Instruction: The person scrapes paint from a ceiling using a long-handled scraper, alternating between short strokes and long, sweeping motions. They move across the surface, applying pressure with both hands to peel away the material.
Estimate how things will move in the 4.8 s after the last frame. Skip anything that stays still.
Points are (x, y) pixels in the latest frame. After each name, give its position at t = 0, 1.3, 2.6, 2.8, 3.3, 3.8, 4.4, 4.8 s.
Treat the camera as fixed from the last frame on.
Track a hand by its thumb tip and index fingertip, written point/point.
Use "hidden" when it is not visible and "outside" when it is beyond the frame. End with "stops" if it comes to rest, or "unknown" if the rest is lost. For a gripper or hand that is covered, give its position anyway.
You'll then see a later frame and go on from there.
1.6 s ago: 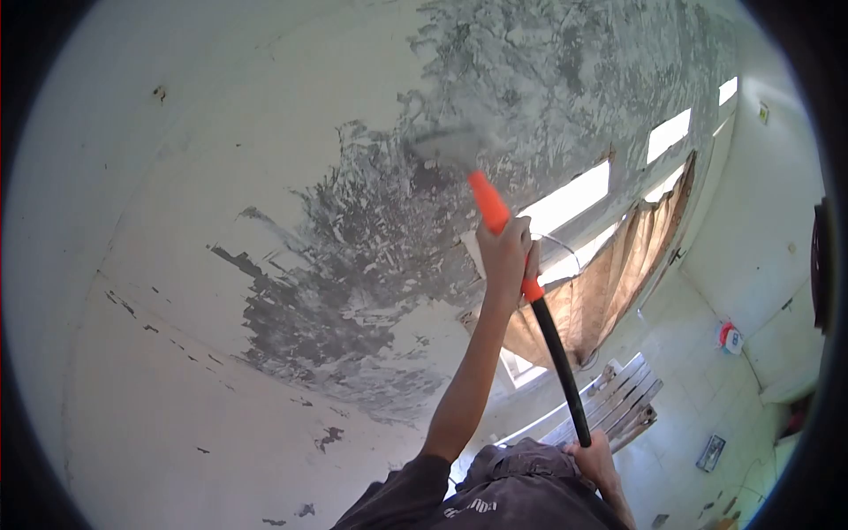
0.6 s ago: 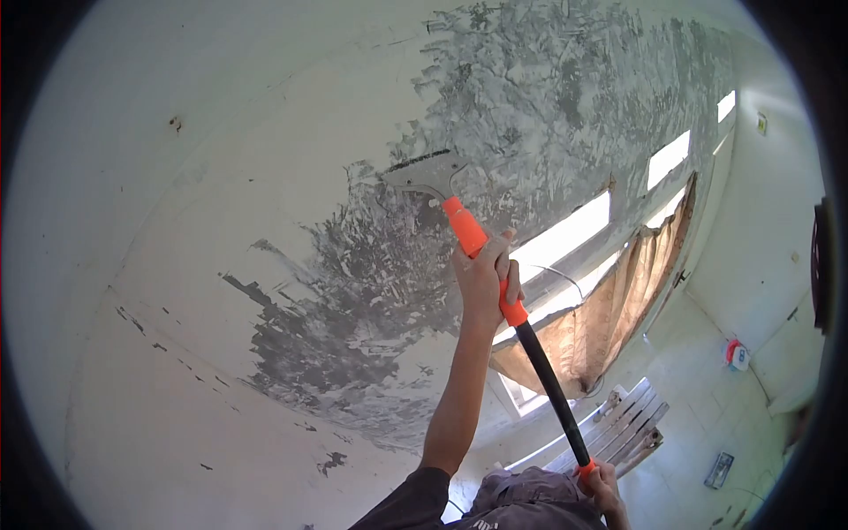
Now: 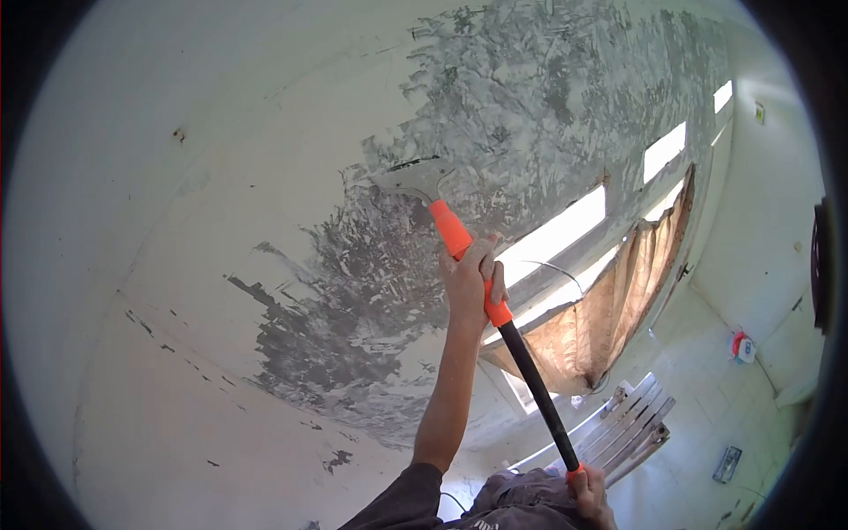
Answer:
long-handled orange and black scraper: (506, 327) (519, 297) (507, 257) (505, 261) (504, 286) (498, 241) (509, 283) (505, 284)
left hand: (488, 236)/(478, 248) (502, 204)/(489, 210) (484, 166)/(469, 178) (480, 153)/(463, 168) (475, 178)/(461, 188) (467, 137)/(459, 150) (477, 167)/(459, 173) (469, 154)/(452, 166)
right hand: (578, 470)/(568, 486) (585, 478)/(574, 488) (588, 467)/(578, 475) (598, 472)/(585, 483) (602, 486)/(588, 492) (593, 463)/(577, 474) (599, 457)/(586, 470) (598, 462)/(587, 468)

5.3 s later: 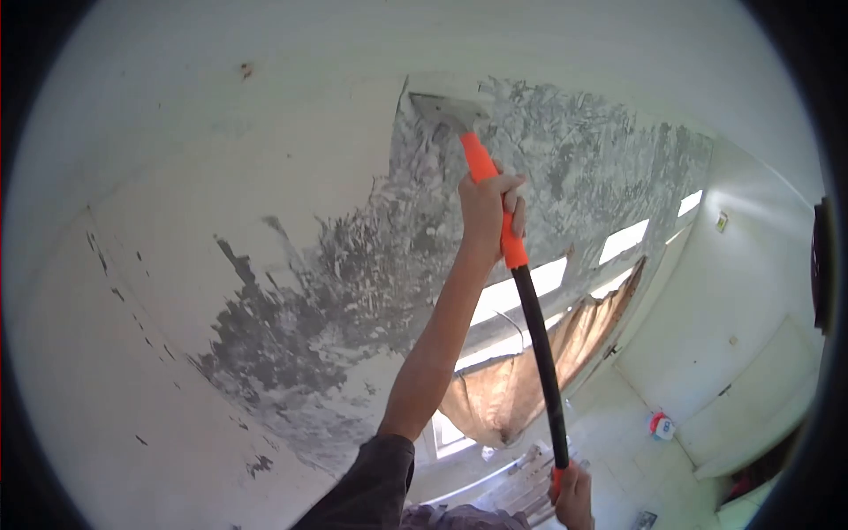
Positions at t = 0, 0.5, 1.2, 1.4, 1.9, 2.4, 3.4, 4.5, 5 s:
long-handled orange and black scraper: (521, 272) (539, 264) (561, 262) (565, 254) (558, 268) (559, 248) (554, 255) (564, 243) (559, 251)
left hand: (520, 183)/(502, 180) (534, 182)/(514, 184) (547, 185)/(533, 193) (550, 180)/(535, 182) (548, 169)/(532, 176) (543, 159)/(524, 161) (540, 161)/(524, 162) (550, 158)/(534, 162) (546, 163)/(530, 163)
right hand: (570, 467)/(551, 484) (601, 447)/(581, 469) (622, 427)/(605, 451) (626, 420)/(609, 442) (624, 419)/(609, 440) (635, 423)/(614, 446) (634, 437)/(616, 467) (644, 434)/(618, 465) (631, 435)/(606, 463)

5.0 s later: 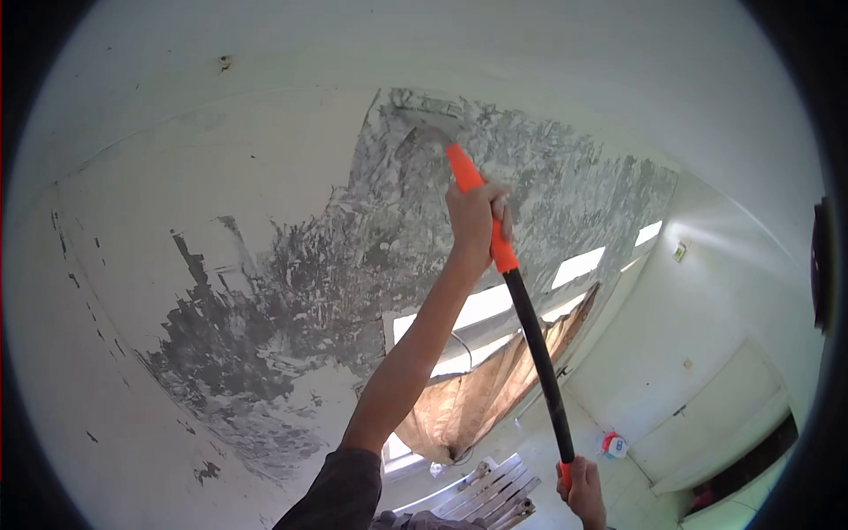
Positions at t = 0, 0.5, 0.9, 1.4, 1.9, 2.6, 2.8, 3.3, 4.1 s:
long-handled orange and black scraper: (511, 274) (525, 257) (544, 249) (445, 390) (442, 393) (436, 397) (429, 415) (426, 410) (421, 396)
left hand: (506, 188)/(490, 186) (517, 178)/(501, 175) (531, 169)/(517, 169) (440, 321)/(428, 322) unknown
right hand: (583, 453)/(558, 480) (593, 434)/(572, 460) (607, 420)/(585, 448) (507, 500)/(498, 512) unknown

